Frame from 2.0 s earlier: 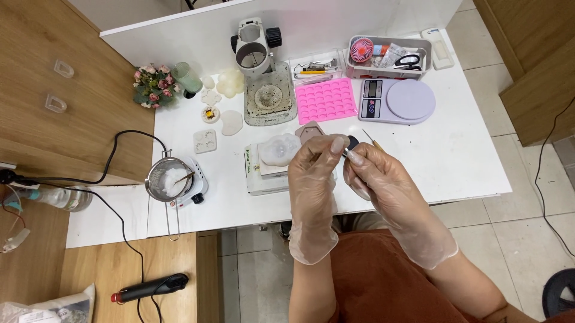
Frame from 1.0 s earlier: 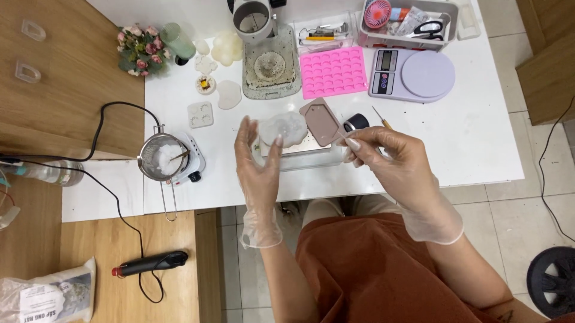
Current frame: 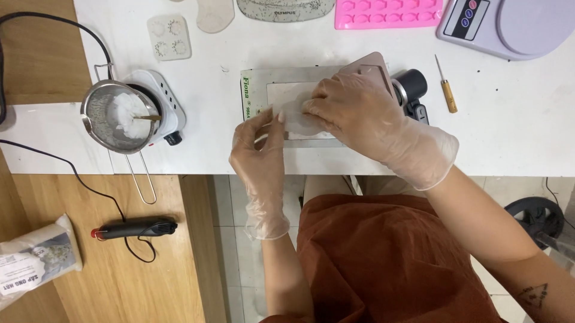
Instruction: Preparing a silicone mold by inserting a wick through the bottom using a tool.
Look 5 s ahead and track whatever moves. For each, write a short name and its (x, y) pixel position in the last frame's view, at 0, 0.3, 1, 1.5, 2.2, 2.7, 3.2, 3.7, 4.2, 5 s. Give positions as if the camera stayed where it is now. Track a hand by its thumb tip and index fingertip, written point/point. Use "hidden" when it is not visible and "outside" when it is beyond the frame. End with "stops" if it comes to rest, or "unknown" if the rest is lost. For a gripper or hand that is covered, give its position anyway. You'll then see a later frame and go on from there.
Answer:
translucent white silicone mold: (304, 113) (299, 115) (304, 114) (336, 111) outside hidden hidden outside hidden hidden
left hand: (278, 120)/(271, 111) (277, 122)/(273, 117) (290, 124)/(278, 124) (306, 127)/(292, 123) outside unknown
right hand: (311, 124)/(309, 107) (306, 123)/(304, 107) (314, 131)/(312, 116) (362, 129)/(362, 126) outside unknown

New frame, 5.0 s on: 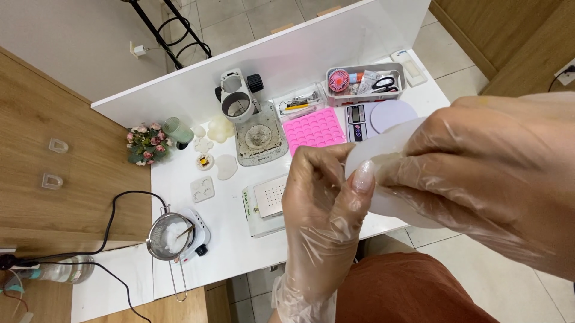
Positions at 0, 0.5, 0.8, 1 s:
translucent white silicone mold: (395, 166) (396, 193) stops
left hand: (369, 171)/(348, 184) (329, 161)/(385, 153) (329, 170)/(378, 155) (333, 165)/(380, 153)
right hand: (426, 209)/(388, 182) (405, 247)/(384, 195) (403, 233)/(389, 189) (405, 226)/(393, 182)

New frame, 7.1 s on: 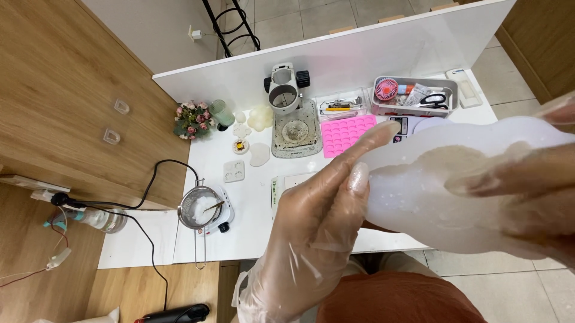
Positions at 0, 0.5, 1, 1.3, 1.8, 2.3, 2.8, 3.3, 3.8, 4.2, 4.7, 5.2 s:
translucent white silicone mold: (458, 187) (430, 178) (404, 184) (396, 186) (391, 183) (392, 154) (406, 156) (412, 162) (435, 176) (442, 184) (439, 179) (443, 192)
left hand: (362, 172)/(381, 131) (363, 169)/(382, 130) (351, 164)/(374, 127) (344, 161)/(371, 132) (346, 155)/(375, 146) (338, 123)/(348, 108) (391, 129)/(381, 120) (375, 132)/(374, 115) (392, 117)/(391, 131) (399, 123)/(394, 142) (413, 133)/(401, 125) (400, 124)/(388, 144)

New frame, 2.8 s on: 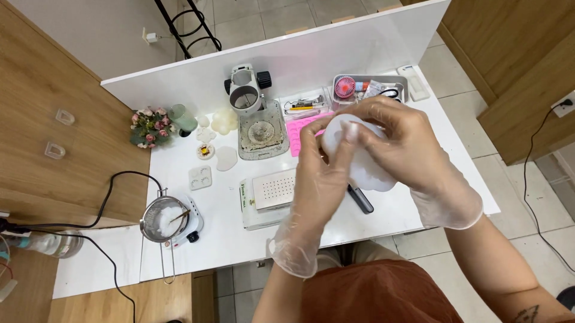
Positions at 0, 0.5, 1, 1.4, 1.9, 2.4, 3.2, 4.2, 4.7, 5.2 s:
translucent white silicone mold: (361, 157) (364, 164) (381, 177) (388, 185) (384, 180) (389, 193) (376, 177) stops
candle wick with metal tab: hidden hidden hidden hidden hidden hidden (386, 155) (347, 150) (349, 145) hidden
left hand: (345, 132)/(337, 123) (326, 137)/(326, 119) (336, 123)/(338, 136) (342, 129)/(341, 147) (356, 137)/(347, 129) (343, 129)/(336, 149) (331, 123)/(326, 145) (331, 139)/(334, 138) (333, 137)/(336, 137) (336, 139)/(338, 136)
right hand: (349, 128)/(343, 112) (355, 137)/(343, 109) (367, 134)/(358, 121) (365, 121)/(364, 126) (364, 125)/(362, 119) (369, 135)/(358, 120) (413, 151)/(440, 101) (375, 173)/(379, 149) (361, 157)/(394, 139) (358, 156)/(404, 145)

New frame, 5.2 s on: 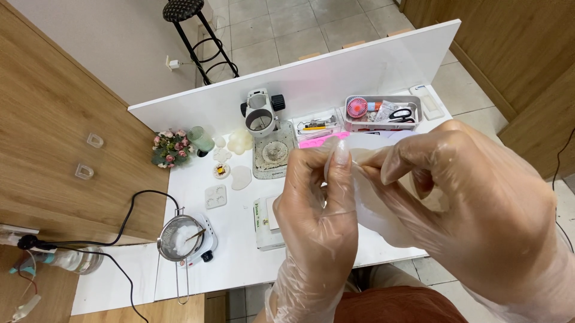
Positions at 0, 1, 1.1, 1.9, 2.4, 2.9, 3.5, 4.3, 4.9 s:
translucent white silicone mold: (379, 190) (368, 189) (368, 190) (364, 188) (362, 192) (337, 193) (322, 185) (332, 179) (348, 181)
candle wick with metal tab: hidden hidden hidden hidden hidden hidden hidden (332, 179) (347, 180)
left hand: (342, 157)/(344, 154) (336, 157)/(336, 163) (337, 159)/(338, 161) (333, 159)/(334, 163) (336, 161)/(338, 166) (316, 171)/(317, 180) (301, 171)/(300, 183) (307, 161)/(306, 172) (324, 160)/(324, 172)
right hand: (364, 174)/(407, 164) (352, 191)/(374, 161) (359, 194)/(367, 150) (354, 182)/(362, 161) (355, 176)/(349, 161) (330, 186)/(332, 171) (310, 180)/(308, 163) (380, 206)/(392, 194) (391, 189)/(397, 190)

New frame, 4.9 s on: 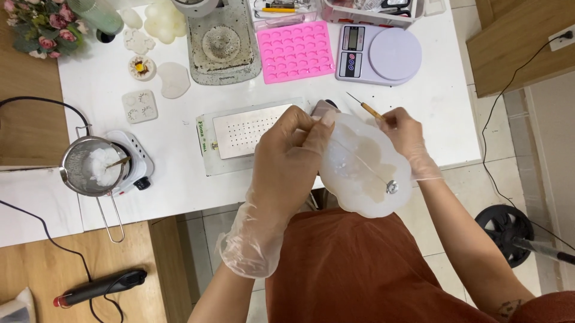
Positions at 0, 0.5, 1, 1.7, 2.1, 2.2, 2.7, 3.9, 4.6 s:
translucent white silicone mold: (364, 164) (372, 188) (384, 199) (388, 207) (383, 204) stops
candle wick with metal tab: (361, 161) (368, 183) (384, 199) (390, 204) (385, 200) stops
awl with wooden handle: (367, 108) (534, 109) (456, 218) (414, 202) (422, 197) (424, 199) (410, 196) stops
left hand: (329, 123)/(323, 139) (337, 138)/(328, 156) (352, 149)/(343, 167) (358, 154)/(344, 172) (350, 152)/(343, 167) stops
right hand: (380, 122)/(384, 122) (541, 111)/(522, 117) (561, 251)/(562, 228) (474, 251)/(465, 232) (496, 238)/(471, 227) (491, 238)/(469, 241) (479, 234)/(462, 246) (484, 239)/(470, 250) (470, 243)/(456, 244)

